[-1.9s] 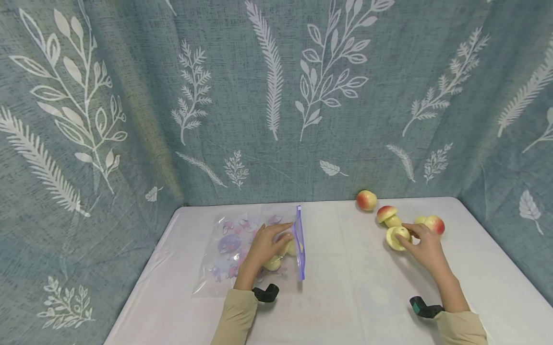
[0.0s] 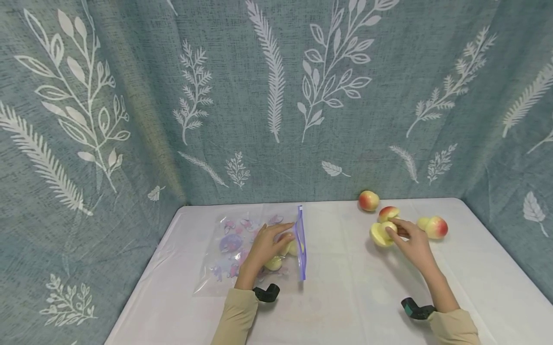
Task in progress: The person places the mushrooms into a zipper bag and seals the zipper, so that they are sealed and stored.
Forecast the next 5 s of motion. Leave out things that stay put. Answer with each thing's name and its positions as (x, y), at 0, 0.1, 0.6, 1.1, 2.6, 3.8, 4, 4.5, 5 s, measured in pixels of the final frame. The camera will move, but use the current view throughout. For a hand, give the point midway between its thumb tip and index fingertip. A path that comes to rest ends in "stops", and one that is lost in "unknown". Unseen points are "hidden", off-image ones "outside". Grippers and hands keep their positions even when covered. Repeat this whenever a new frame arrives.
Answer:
yellow toy mushroom with red cap: (383, 234) (382, 233) (374, 230) (363, 229) (328, 238) (313, 246) (309, 246) (303, 245) (301, 244)
right hand: (373, 223) (371, 222) (364, 220) (355, 219) (320, 228) (307, 238) (303, 238) (298, 237) (297, 236)

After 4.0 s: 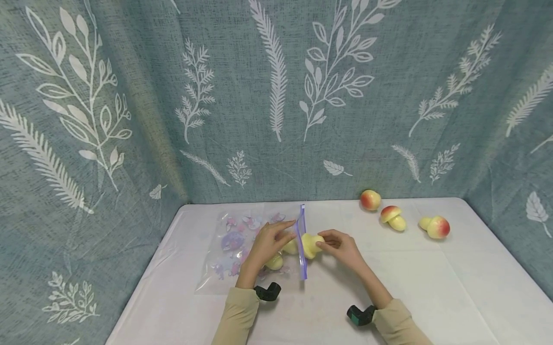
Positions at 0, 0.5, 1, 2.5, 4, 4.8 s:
yellow toy mushroom with red cap: (311, 245) (304, 245) (303, 244) (301, 241) (296, 242) (294, 244)
right hand: (305, 237) (300, 237) (299, 235) (296, 231) stops

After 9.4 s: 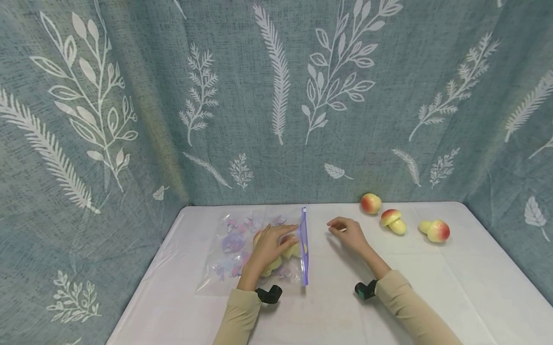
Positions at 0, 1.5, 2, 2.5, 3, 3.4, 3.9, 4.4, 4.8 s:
right hand: (316, 225) (333, 215) (338, 211) (345, 208) (349, 205) (351, 204) (353, 201) stops

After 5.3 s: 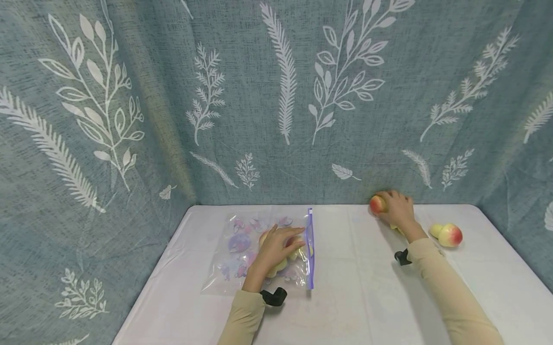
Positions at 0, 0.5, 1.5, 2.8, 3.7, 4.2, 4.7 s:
yellow toy mushroom with red cap: (378, 204) (379, 205) (375, 202) (362, 209) (347, 214) (341, 218) (337, 219)
right hand: (362, 202) (364, 203) (359, 200) (347, 206) (334, 211) (329, 214) (325, 216)

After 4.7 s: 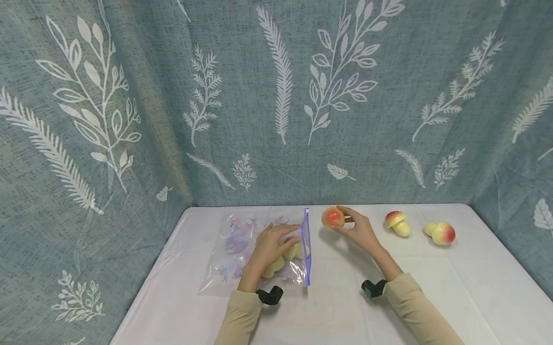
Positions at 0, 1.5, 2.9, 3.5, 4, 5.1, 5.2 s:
yellow toy mushroom with red cap: (334, 218) (327, 221) (323, 223) (321, 225) (318, 227) (313, 230) (312, 230)
right hand: (322, 215) (317, 218) (314, 220) (311, 223) (309, 225) (303, 228) (302, 228)

